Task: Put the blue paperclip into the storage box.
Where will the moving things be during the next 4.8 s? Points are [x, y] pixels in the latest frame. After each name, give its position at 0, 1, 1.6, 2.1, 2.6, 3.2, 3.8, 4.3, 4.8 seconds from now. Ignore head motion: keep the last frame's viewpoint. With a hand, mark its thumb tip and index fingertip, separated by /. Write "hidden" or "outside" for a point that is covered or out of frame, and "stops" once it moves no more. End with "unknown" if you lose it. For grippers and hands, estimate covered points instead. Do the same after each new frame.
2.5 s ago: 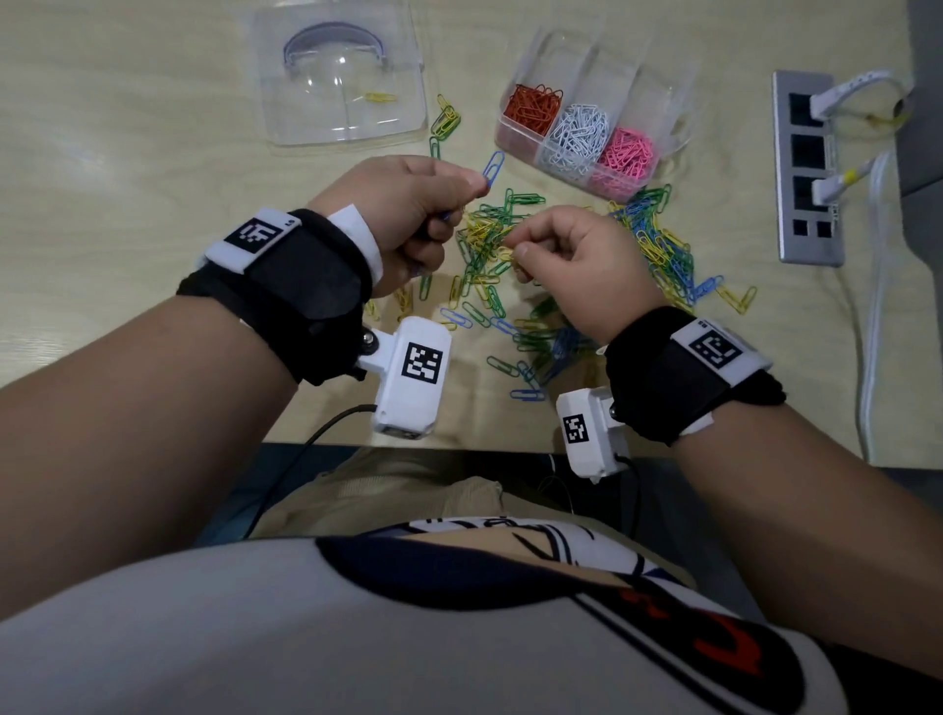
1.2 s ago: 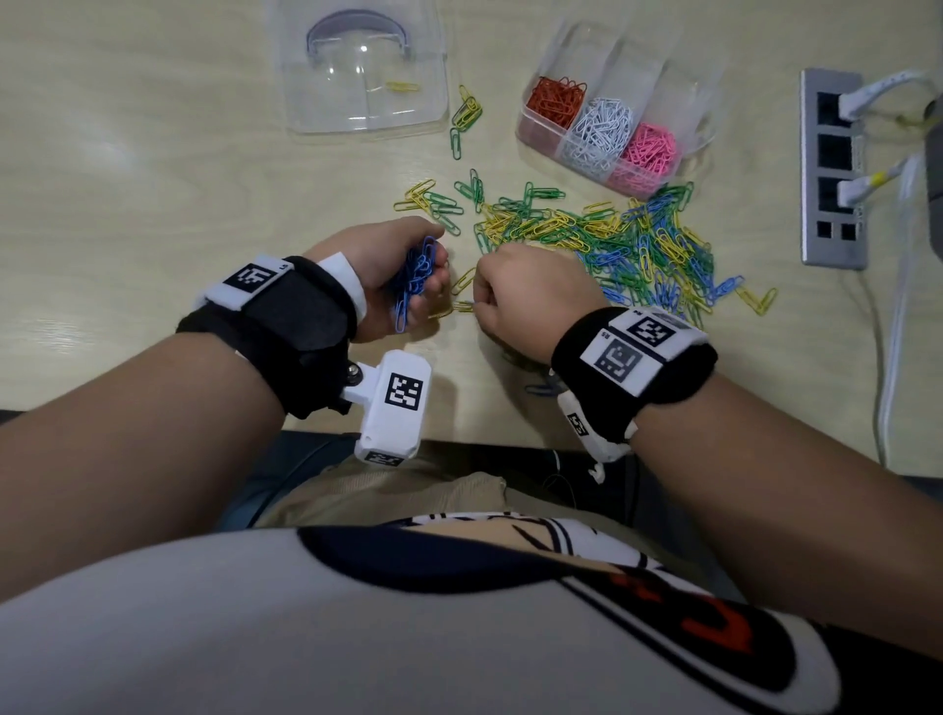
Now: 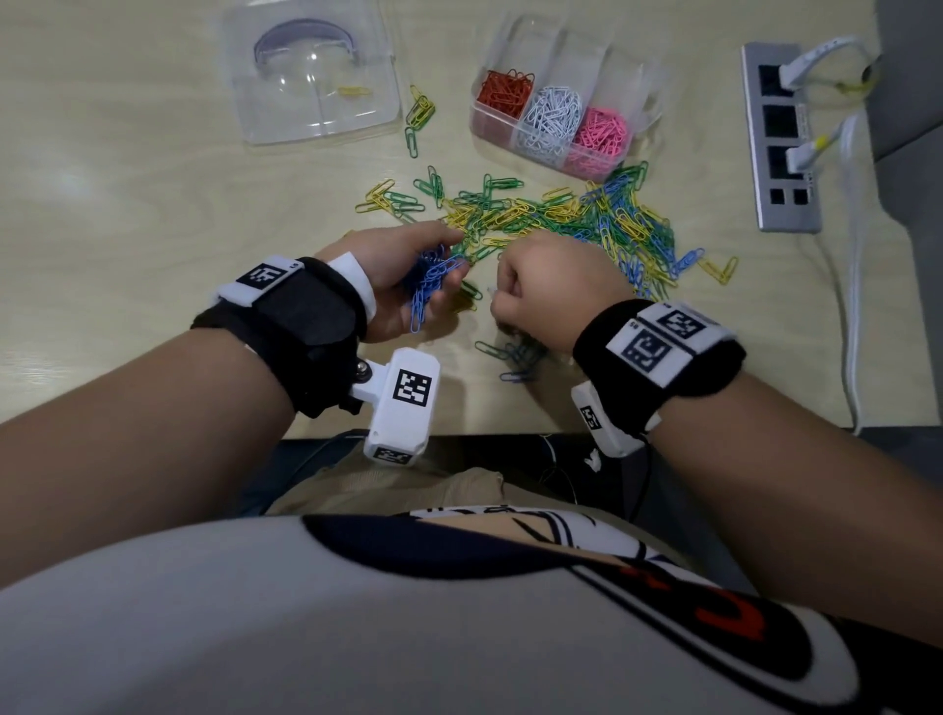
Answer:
clear compartment storage box: [561, 97] [561, 97] [561, 97] [561, 97] [570, 87] [543, 119] [539, 128] stops
bunch of blue paperclips: [429, 282] [475, 278] [489, 253] [486, 219] [419, 148] [447, 159] [471, 175] [486, 139] [492, 146]
left hand: [462, 237]/[454, 256] [501, 232]/[504, 252] [499, 193]/[526, 225] [501, 169]/[520, 190] [426, 90]/[457, 114] [474, 109]/[489, 123] [513, 131]/[525, 148] [512, 93]/[522, 106] [530, 71]/[548, 96]
right hand: [497, 289]/[508, 290] [548, 309]/[551, 307] [582, 221]/[583, 224] [543, 163]/[524, 157] [542, 153]/[541, 133] [567, 159]/[584, 133] [536, 152]/[521, 172] [550, 183]/[561, 202] [587, 267]/[592, 280]

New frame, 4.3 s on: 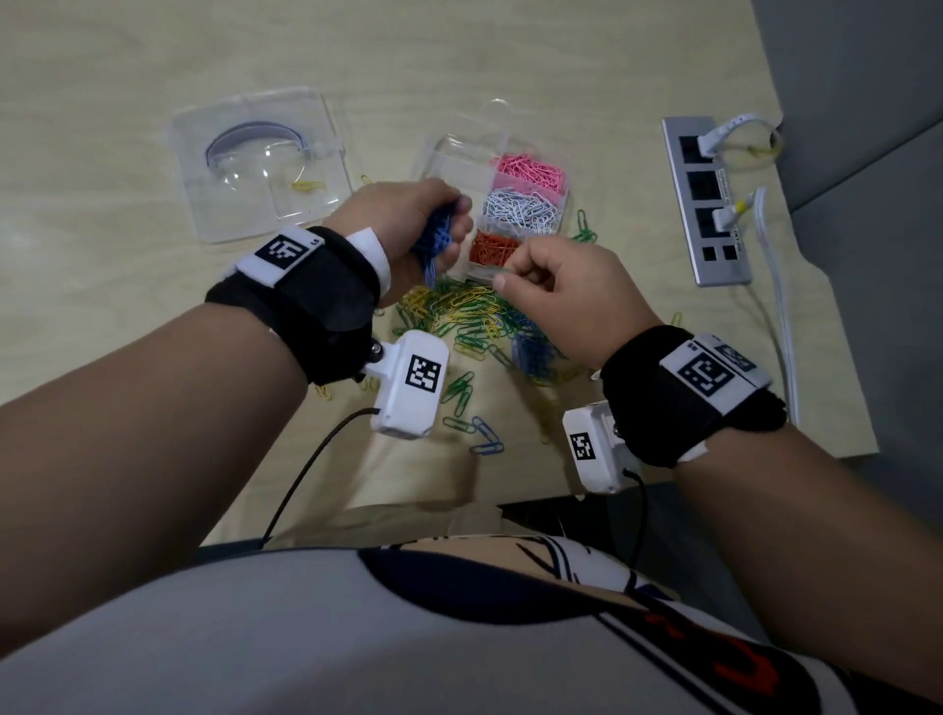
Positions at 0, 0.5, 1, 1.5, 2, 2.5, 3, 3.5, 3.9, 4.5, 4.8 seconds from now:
bunch of blue paperclips: hidden hidden hidden hidden hidden [462, 369] [462, 358] [458, 347] [461, 348] [452, 356] [451, 357]
left hand: [455, 194]/[465, 208] [469, 176]/[488, 198] [448, 205]/[484, 147] [478, 255]/[490, 255] [485, 282]/[520, 329] [471, 326]/[496, 335] [467, 298]/[499, 333] [456, 293]/[494, 327] [459, 291]/[497, 328] [463, 311]/[484, 332] [462, 314]/[486, 334]
right hand: [498, 275]/[510, 291] [541, 341]/[547, 353] [553, 373]/[553, 377] [530, 332]/[535, 324] [518, 326]/[516, 321] [517, 319]/[516, 306] [544, 305]/[541, 301] [537, 347]/[550, 348] [548, 322]/[547, 329] [547, 334]/[542, 326] [541, 324]/[542, 328]

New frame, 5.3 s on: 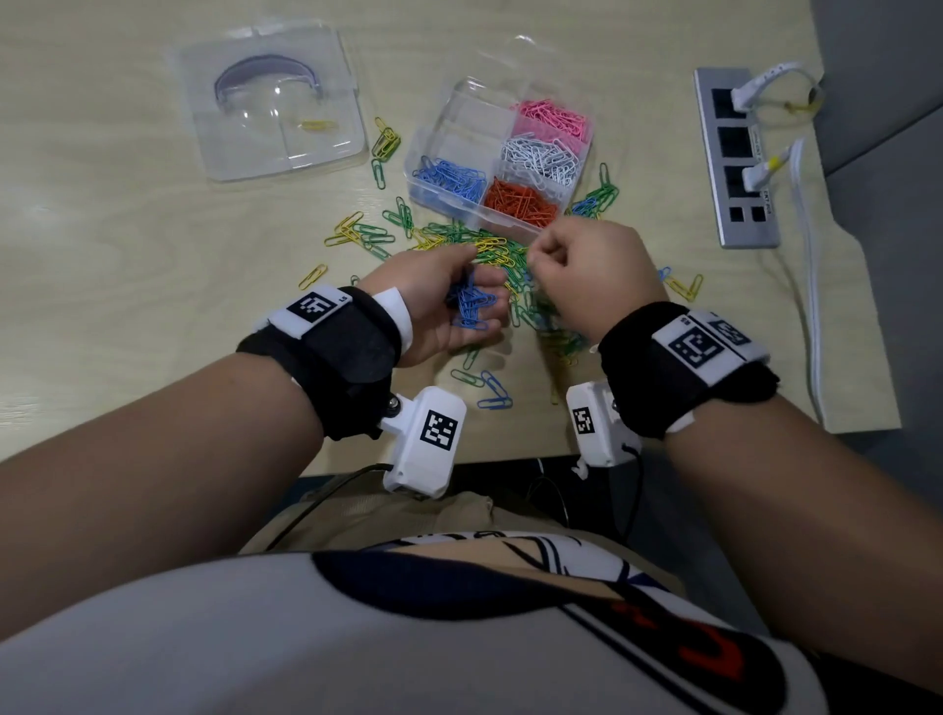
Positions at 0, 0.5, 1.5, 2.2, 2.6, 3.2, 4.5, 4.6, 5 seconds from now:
bunch of blue paperclips: [470, 302] [451, 302] [437, 310] [420, 306] [401, 290] [401, 276] [468, 358] [486, 357] [478, 342]
left hand: [474, 248]/[503, 277] [456, 251]/[482, 273] [442, 262]/[468, 281] [428, 256]/[453, 277] [409, 236]/[433, 255] [411, 221]/[436, 245] [480, 302]/[501, 335] [494, 301]/[517, 333] [489, 290]/[509, 317]
right hand: [538, 249]/[534, 263] [532, 280]/[540, 284] [537, 261]/[524, 267] [498, 271]/[510, 275] [505, 282]/[498, 283] [496, 273]/[517, 280] [497, 351]/[496, 350] [529, 327]/[516, 331] [594, 347]/[575, 333]

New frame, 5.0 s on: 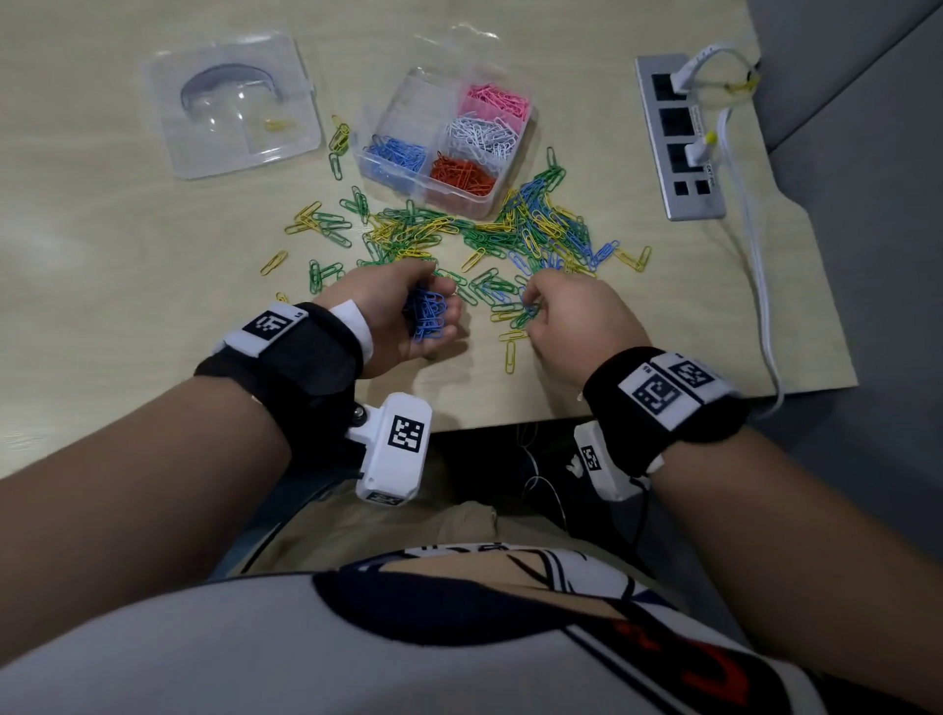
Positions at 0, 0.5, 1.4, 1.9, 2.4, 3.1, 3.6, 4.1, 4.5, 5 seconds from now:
bunch of blue paperclips: [426, 313] [439, 315] [429, 304] [419, 292] [420, 273] [383, 266] [378, 254] [384, 247] [438, 245] [447, 238]
left hand: [435, 264]/[453, 286] [445, 267]/[466, 290] [438, 260]/[455, 278] [427, 246]/[448, 266] [426, 229]/[446, 244] [395, 223]/[410, 242] [388, 212]/[403, 226] [389, 194]/[418, 222] [443, 199]/[463, 218] [456, 191]/[476, 213]
right hand: [545, 318]/[527, 306] [556, 291]/[558, 295] [502, 263]/[504, 259] [489, 267]/[494, 261] [442, 231]/[437, 238] [461, 214]/[465, 212] [466, 212]/[467, 225] [455, 206]/[457, 206] [543, 226]/[536, 235] [525, 249]/[524, 248]

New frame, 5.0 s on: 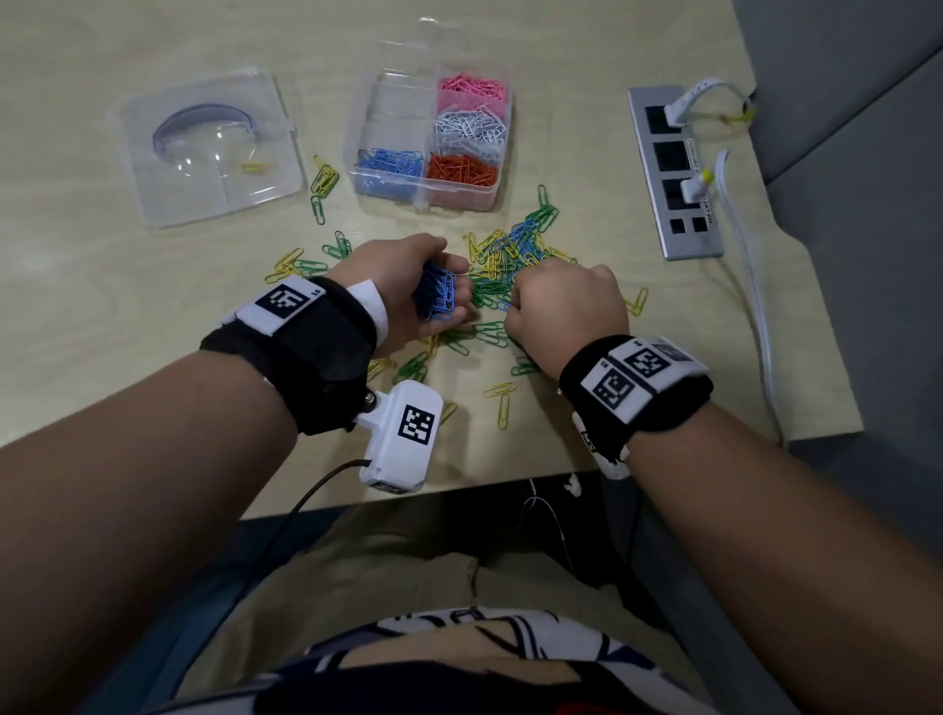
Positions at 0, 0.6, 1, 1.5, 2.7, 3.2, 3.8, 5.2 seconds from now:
bunch of blue paperclips: [435, 290] [436, 285] [430, 294] [451, 297] [431, 275] [448, 276] [450, 284] [429, 289]
left hand: [444, 241]/[465, 266] [443, 233]/[467, 257] [435, 242]/[459, 266] [460, 246]/[477, 270] [451, 239]/[465, 252] [458, 222]/[479, 252] [465, 237]/[480, 261] [430, 239]/[452, 263]
right hand: [517, 295]/[516, 292] [519, 291]/[531, 283] [510, 304]/[511, 300] [495, 249]/[478, 255] [553, 239]/[538, 244] [478, 249]/[474, 250] [548, 256]/[556, 270] [496, 219]/[516, 223]

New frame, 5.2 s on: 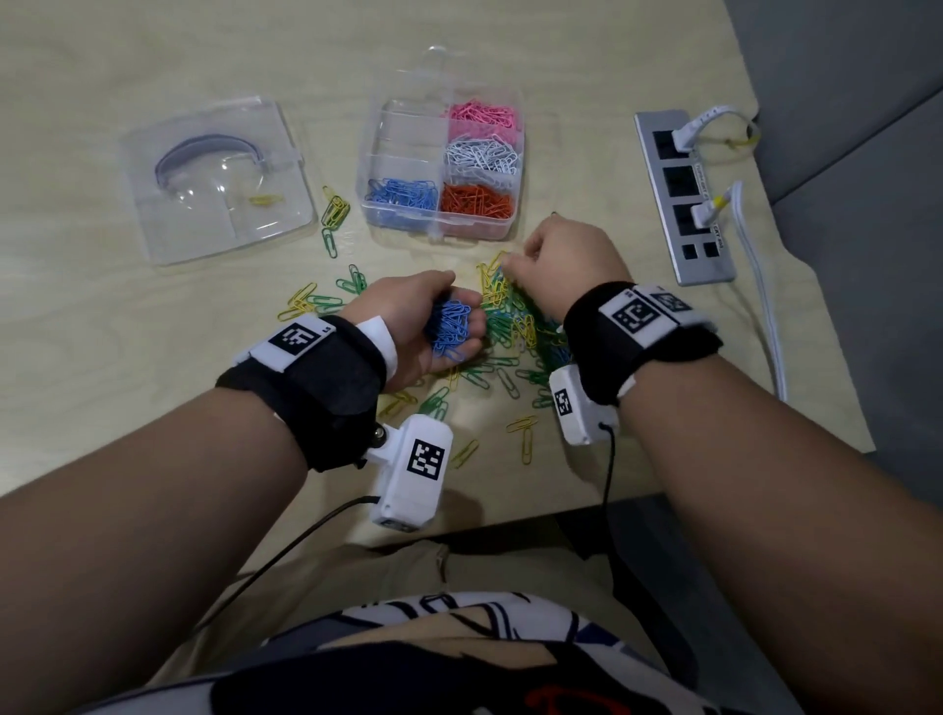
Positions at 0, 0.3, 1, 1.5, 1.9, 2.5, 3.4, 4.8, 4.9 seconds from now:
bunch of blue paperclips: [449, 326] [437, 322] [440, 316] [430, 310] [423, 310] [429, 305] [455, 304] [454, 317] [453, 319]
left hand: [449, 275]/[474, 300] [437, 270]/[462, 296] [481, 281]/[471, 288] [478, 274]/[464, 279] [476, 273]/[453, 283] [474, 273]/[466, 278] [468, 267]/[477, 280] [470, 266]/[488, 297] [466, 264]/[489, 296]
right hand: [512, 250]/[530, 252] [497, 269]/[490, 264] [487, 265]/[477, 252] [502, 257]/[499, 264] [480, 248]/[486, 256] [481, 267]/[464, 243] [522, 274]/[484, 257] [527, 297]/[524, 299] [527, 287]/[525, 295]

